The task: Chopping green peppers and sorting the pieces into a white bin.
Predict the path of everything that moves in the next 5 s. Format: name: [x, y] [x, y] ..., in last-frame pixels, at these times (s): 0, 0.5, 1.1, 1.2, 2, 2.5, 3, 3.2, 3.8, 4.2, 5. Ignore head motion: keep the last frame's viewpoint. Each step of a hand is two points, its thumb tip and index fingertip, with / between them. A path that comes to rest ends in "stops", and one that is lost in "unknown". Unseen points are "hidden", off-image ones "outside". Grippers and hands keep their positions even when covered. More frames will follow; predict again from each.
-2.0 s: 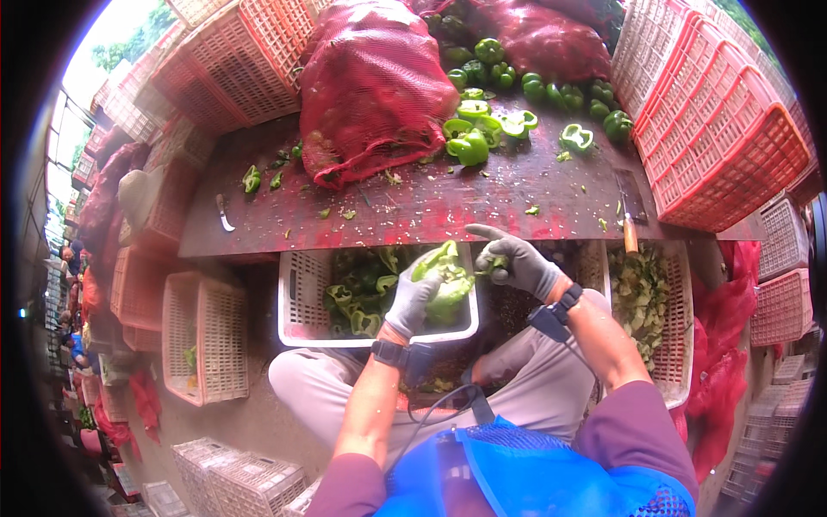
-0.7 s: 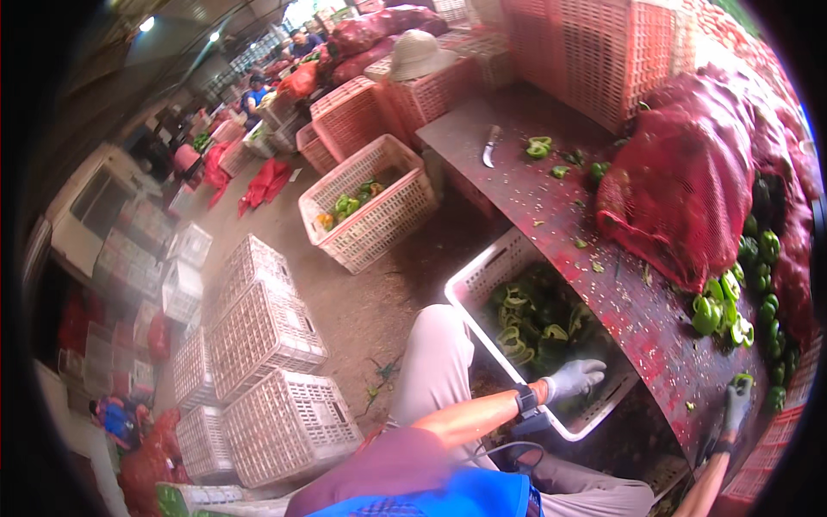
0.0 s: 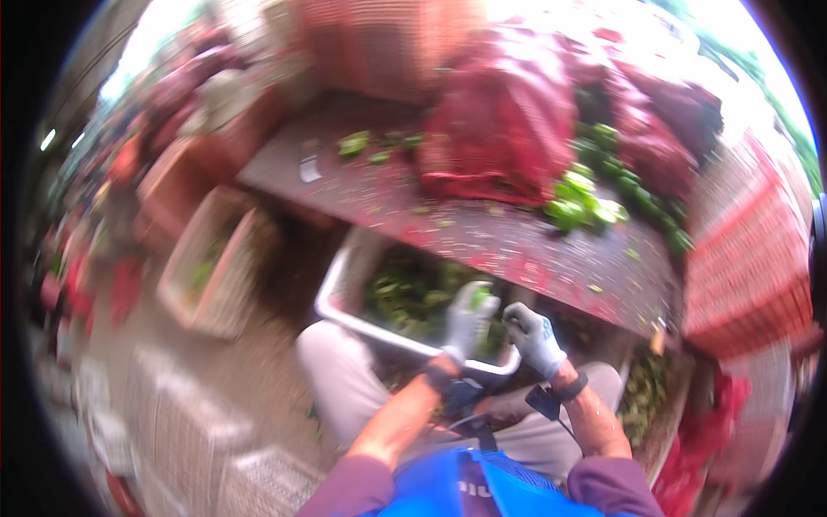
green pepper half: [563, 213] [563, 213] [569, 237] [545, 251] [477, 281] [462, 295] [466, 301] [442, 294] hidden hidden hidden
green pepper half: [569, 203] [569, 203] [569, 203] [569, 203] [569, 203] [569, 203] [569, 203] [569, 203] [569, 203] [567, 208] [478, 304]
left hand: [489, 301]/[482, 287] [469, 334]/[454, 315] [484, 316]/[479, 306] [483, 298]/[486, 293] [453, 280]/[469, 271] [451, 286]/[467, 275] [466, 294]/[468, 285] [449, 292]/[436, 280] [460, 316]/[453, 301] [467, 319]/[463, 308] [479, 303]/[480, 293]
right hand: [507, 331]/[507, 323] [622, 317]/[635, 296] [557, 247]/[578, 220] [545, 264]/[556, 234] [470, 303]/[487, 284] [454, 323]/[458, 294] [471, 330]/[475, 327] [526, 323]/[532, 322] [575, 229]/[590, 220] [566, 212]/[578, 214] [479, 309]/[485, 300]

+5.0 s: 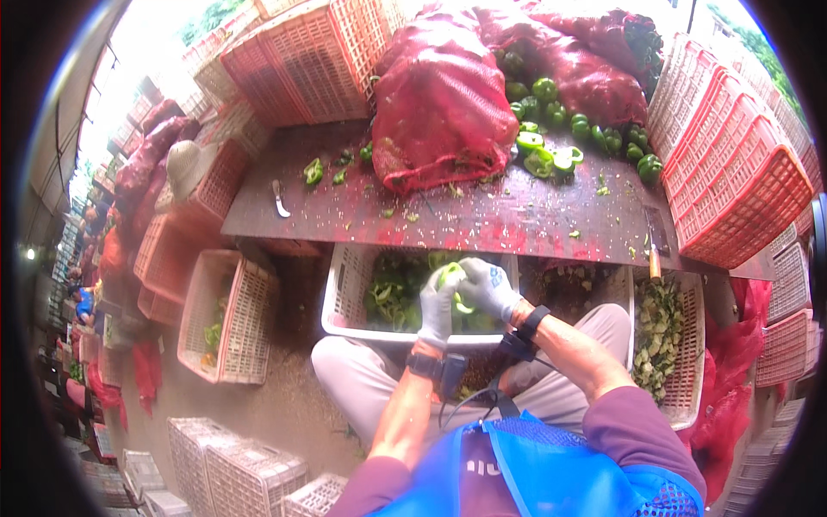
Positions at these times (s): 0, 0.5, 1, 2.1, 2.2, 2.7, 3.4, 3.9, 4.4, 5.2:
green pepper half: [540, 163] [540, 163] [540, 163] [550, 191] [552, 199] [461, 275] hidden hidden hidden hidden
green pepper half: [567, 159] [567, 159] [567, 159] [567, 159] [567, 159] [567, 159] [567, 159] [556, 154] [513, 210] [439, 275]
left hand: [454, 281]/[454, 271] [441, 287]/[438, 277] [421, 292]/[392, 282] [449, 300]/[445, 289] [469, 297]/[462, 283] [460, 283]/[466, 272] [435, 311]/[423, 295] [459, 327]/[454, 309] [452, 289]/[456, 283] [454, 275]/[441, 259]
right hand: [457, 285]/[460, 276] [446, 269]/[452, 267] [528, 199]/[527, 202] [549, 194]/[556, 191] [553, 203]/[560, 200] [479, 265]/[475, 261] [650, 300]/[659, 291] [552, 149]/[563, 154] [512, 220]/[507, 216] [464, 277]/[466, 281]

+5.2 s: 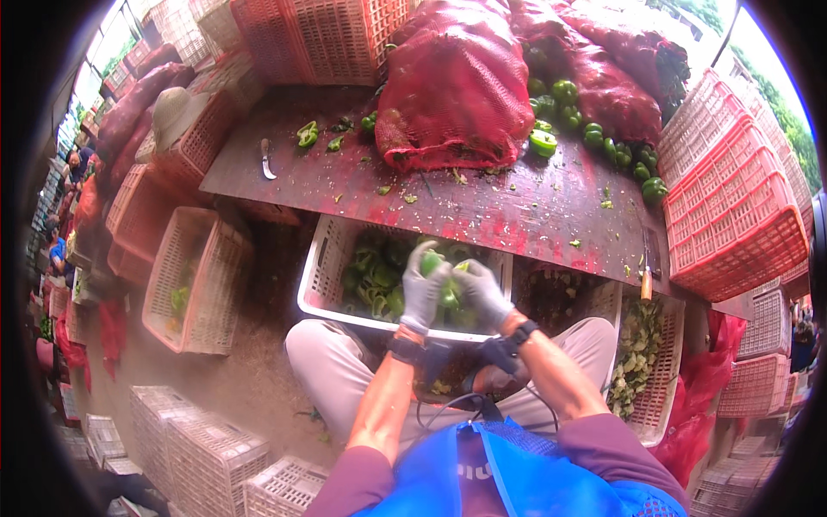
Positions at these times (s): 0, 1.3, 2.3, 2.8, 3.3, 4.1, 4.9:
green pepper half with core: [543, 142] [543, 158] [447, 254] [445, 273] [433, 273] [434, 286] [432, 270]
lobed green pepper piece: [541, 127] [546, 134] [528, 184] stops
left hand: [449, 267]/[438, 248] [445, 320]/[436, 315] [453, 266]/[443, 243] [454, 278]/[445, 258] [446, 278]/[433, 252] [442, 288]/[441, 268] [432, 264]/[424, 257]
right hand: [460, 271]/[461, 275] [542, 159]/[538, 151] [463, 260]/[449, 221] [454, 280]/[444, 249] [448, 287]/[437, 246] [445, 296]/[450, 283] [436, 239]/[434, 238]

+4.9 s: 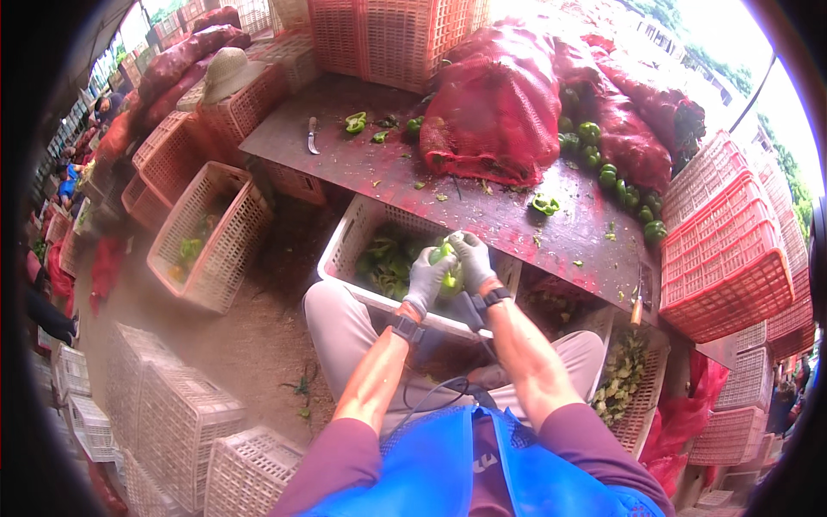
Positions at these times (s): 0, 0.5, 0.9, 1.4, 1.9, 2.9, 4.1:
green pepper half with core: [446, 262] [416, 265] hidden hidden hidden hidden hidden
lobed green pepper piece: [544, 206] [544, 206] [544, 206] [512, 214] [448, 252] [444, 250] hidden
left hand: [446, 258]/[439, 252] [425, 272]/[400, 245] [429, 274]/[424, 271] [457, 290]/[450, 279] [454, 260]/[446, 251] [433, 264]/[435, 251] [441, 272]/[430, 253]
right hand: [453, 237]/[451, 236] [601, 300]/[608, 288] [550, 218]/[548, 204] [519, 218]/[513, 202] [454, 264]/[458, 244] [442, 256]/[444, 254] [640, 353]/[646, 340]

